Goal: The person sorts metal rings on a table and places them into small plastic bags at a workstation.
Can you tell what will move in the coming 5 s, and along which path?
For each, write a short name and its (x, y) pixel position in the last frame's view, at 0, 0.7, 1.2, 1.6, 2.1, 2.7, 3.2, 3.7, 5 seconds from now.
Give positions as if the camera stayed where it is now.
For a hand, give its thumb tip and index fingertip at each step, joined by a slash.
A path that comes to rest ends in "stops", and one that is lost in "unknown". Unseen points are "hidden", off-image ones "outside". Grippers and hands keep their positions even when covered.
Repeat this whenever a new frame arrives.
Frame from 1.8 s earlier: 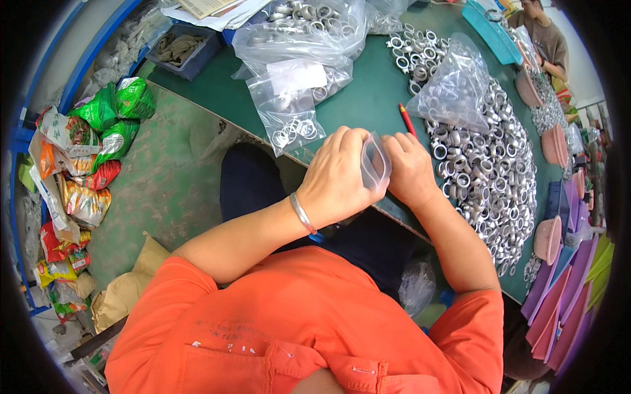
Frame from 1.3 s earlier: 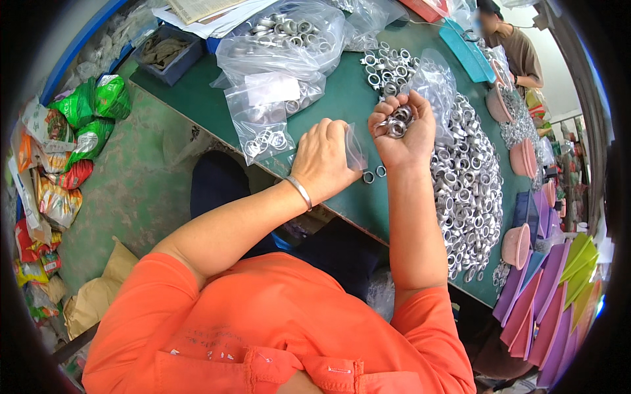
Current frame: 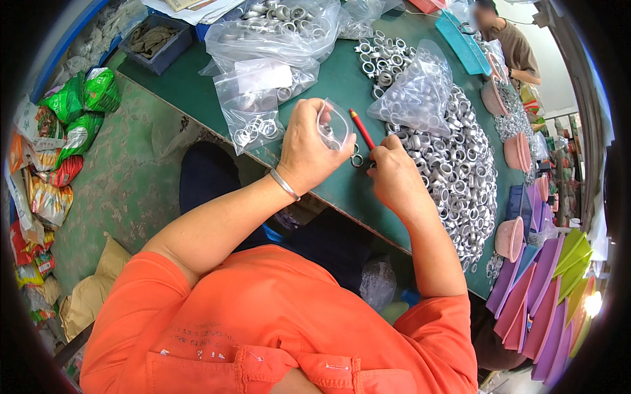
small clear zip bag: (333, 124) (338, 126) (340, 128) (341, 144) (304, 150) (270, 119) (322, 80) (290, 31) outside
clear zip bag with white label and rings: (251, 104) (251, 104) (251, 104) (251, 104) (260, 113) (263, 86) (265, 83) (288, 106) (270, 133)
handful of wide metal rings: (326, 130) hidden hidden (328, 156) (294, 152) (268, 131) (305, 85) (259, 48) hidden
wide metal ring: (357, 161) (359, 143) hidden hidden hidden hidden hidden hidden hidden
left hand: (348, 138)/(325, 105) (349, 137)/(330, 108) (358, 149)/(334, 107) (338, 132)/(333, 124) (245, 114)/(223, 94) (262, 119)/(263, 106) (256, 74)/(246, 38) (261, 103)/(270, 91) (252, 173)/(242, 164)
right hand: (375, 170)/(376, 162) (358, 153)/(363, 138) (351, 147)/(357, 136) (381, 134)/(386, 119) (332, 145)/(324, 135) (287, 119)/(288, 107) (347, 71)/(350, 78) (326, 8)/(340, 13) outside

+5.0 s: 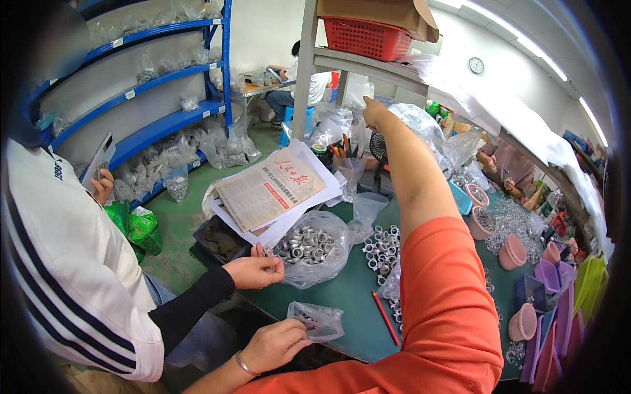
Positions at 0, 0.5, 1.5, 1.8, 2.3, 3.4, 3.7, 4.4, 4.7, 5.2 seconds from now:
small clear zip bag: (359, 96) (333, 194) (319, 297) hidden hidden hidden hidden hidden hidden hidden
clear zip bag with white label and rings: (317, 321) (310, 306) (320, 313) (314, 304) (313, 304) (302, 283) (298, 276) (290, 279) stops
medium clear bag for thin rings: (366, 215) (366, 215) (366, 215) (366, 215) (366, 215) (366, 215) (365, 215) (381, 254) (339, 309) (346, 319)
large empty clear plastic bag: (392, 284) (392, 284) (392, 284) (392, 284) (392, 284) (392, 284) (392, 284) (392, 284) (392, 284) (436, 244)
batch of thin metal rings: hidden hidden hidden hidden hidden (362, 230) (357, 233) (374, 275) (341, 328) (349, 328)
left hand: (309, 343)/(303, 338) (305, 325)/(297, 319) (315, 331)/(306, 324) (290, 315)/(285, 309) (287, 308)/(284, 305) (303, 293)/(283, 278) (296, 289)/(276, 286) (331, 338)/(301, 298) (333, 317)/(331, 307) (344, 319)/(329, 296)
right hand: (366, 115)/(363, 100) (337, 173)/(334, 177) (315, 315)/(320, 302) (335, 305)/(335, 289) (345, 292)/(345, 289) (375, 216)/(376, 199) (381, 187)/(382, 189) (388, 232)/(390, 234) (408, 277)/(430, 257) (446, 268)/(448, 267)

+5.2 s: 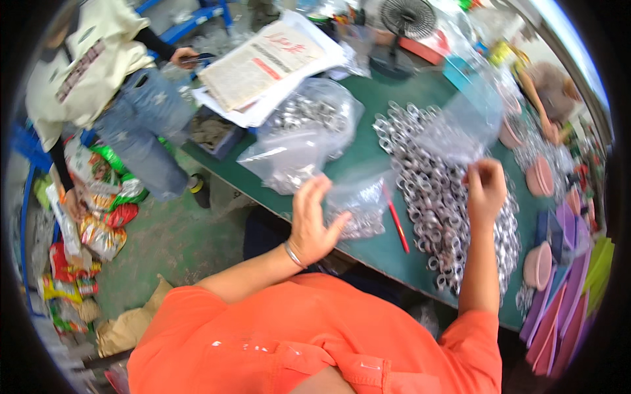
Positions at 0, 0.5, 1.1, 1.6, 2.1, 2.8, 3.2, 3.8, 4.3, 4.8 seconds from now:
large empty clear plastic bag: (463, 123) (370, 143) (353, 175) (358, 161) (363, 191) hidden hidden hidden hidden hidden
red pen: (397, 222) (397, 222) (397, 222) (397, 222) (397, 222) (397, 222) (397, 222) (397, 222) (436, 180) (491, 203)
left hand: (346, 212)/(327, 181) (345, 189)/(346, 180) (277, 173)/(309, 177) (288, 164)/(287, 170) (317, 164)/(317, 155) (344, 226)/(343, 211) (336, 224)/(336, 214) (345, 230)/(340, 208) (340, 226)/(336, 210) (330, 237)/(337, 209)
right hand: (472, 165)/(475, 164) (372, 217)/(404, 181) (428, 201)/(417, 202) (452, 187)/(445, 186) (414, 201)/(401, 185) unknown

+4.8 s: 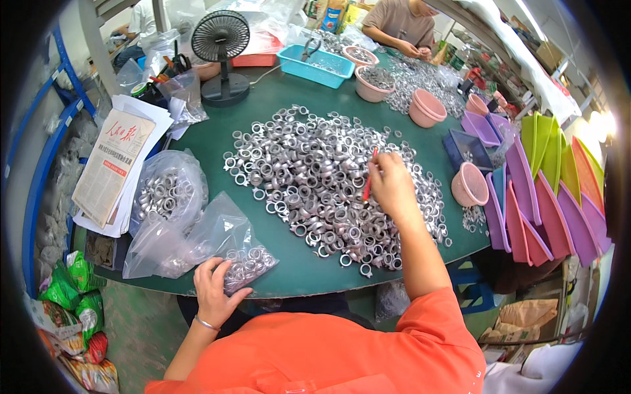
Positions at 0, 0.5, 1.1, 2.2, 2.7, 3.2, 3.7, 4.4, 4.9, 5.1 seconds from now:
medium clear bag for thin rings: (233, 246) (241, 237) (252, 241) (271, 151) (265, 236) (199, 252) (200, 325) (197, 296) (205, 303) (209, 304)
batch of thin metal rings: (247, 268) (249, 261) hidden (244, 247) stops
thin metal ring: hidden hidden hidden hidden hidden (291, 239) (295, 259) (281, 274) (276, 281) (276, 281)
left hand: (241, 287)/(228, 263) (229, 284)/(216, 272) (211, 256)/(207, 249) (252, 270)/(241, 259) (252, 267)/(229, 253) (176, 254)/(168, 252) (203, 299)/(196, 297) (250, 270)/(248, 262) (254, 273)/(251, 272) (256, 272)/(253, 272)
right hand: (371, 165)/(374, 164) (276, 273)/(280, 255) (296, 224)/(299, 236) (313, 145)/(311, 146) (298, 250)/(301, 227) (297, 234)/(296, 228) (300, 264)/(303, 259) (284, 276)/(287, 257) (276, 262)/(274, 254) (274, 257)/(275, 253)

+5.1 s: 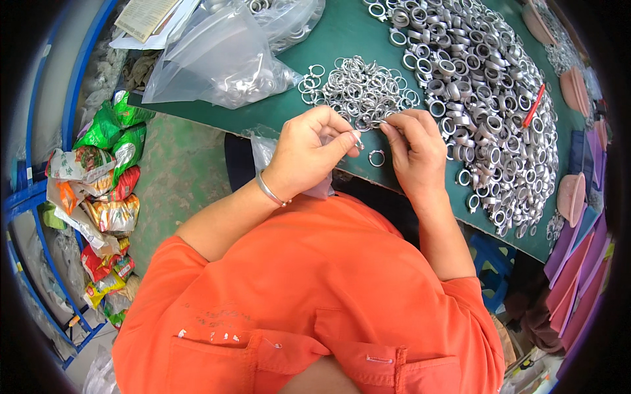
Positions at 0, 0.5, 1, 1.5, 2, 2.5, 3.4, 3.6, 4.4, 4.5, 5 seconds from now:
medium clear bag for thin rings: (268, 158) (330, 192) (330, 193) (330, 194) (328, 194) (336, 198) (331, 174) (329, 176) (345, 186) (352, 194) (357, 190)
thin metal ring: (357, 141) (351, 133) (351, 133) (348, 137) (348, 140) (353, 144) outside hidden hidden hidden hidden
thin metal ring: (380, 123) (387, 141) (380, 147) (373, 143) (384, 148) (387, 151) (391, 157) stops
thin metal ring: hidden hidden hidden hidden hidden hidden hidden hidden (361, 127) (362, 129) (370, 138)
left hand: (356, 135)/(350, 133) (351, 135)/(345, 142) (350, 135)/(346, 147) (359, 135)/(360, 153) (359, 143)/(359, 157) (356, 146)/(355, 159) (341, 131)/(337, 129) (341, 129)/(336, 128) (361, 134)/(358, 123) (374, 137)/(373, 121) (364, 140)/(365, 125)
right hand: (387, 126)/(391, 121) (389, 138)/(383, 134) (379, 145)/(371, 142) (376, 140)/(370, 138) (389, 146)/(385, 144) (355, 158)/(359, 148) outside unknown

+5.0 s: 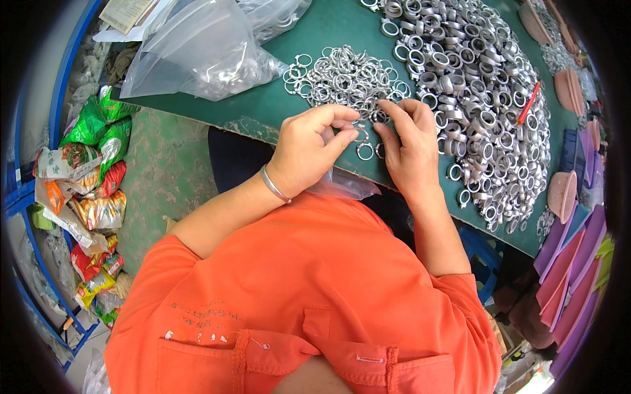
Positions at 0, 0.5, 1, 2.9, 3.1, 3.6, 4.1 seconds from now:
thin metal ring: (359, 131) (358, 135) (363, 132) (359, 136) (358, 136) (359, 138) (358, 150)
thin metal ring: (380, 114) (380, 127) (381, 117) (402, 144) (401, 143) (387, 148) (386, 146)
left hand: (353, 133)/(353, 117) (352, 132)/(355, 122) (355, 131)/(360, 127) (351, 135)/(358, 131) (350, 135)/(356, 132) (350, 137)/(357, 133) (352, 147)/(358, 142)
right hand: (385, 124)/(388, 108) (384, 134)/(385, 126) (390, 122)/(393, 110) (397, 143)/(387, 137) (396, 142)/(387, 138) (395, 149)/(393, 139) (431, 139)/(432, 145)

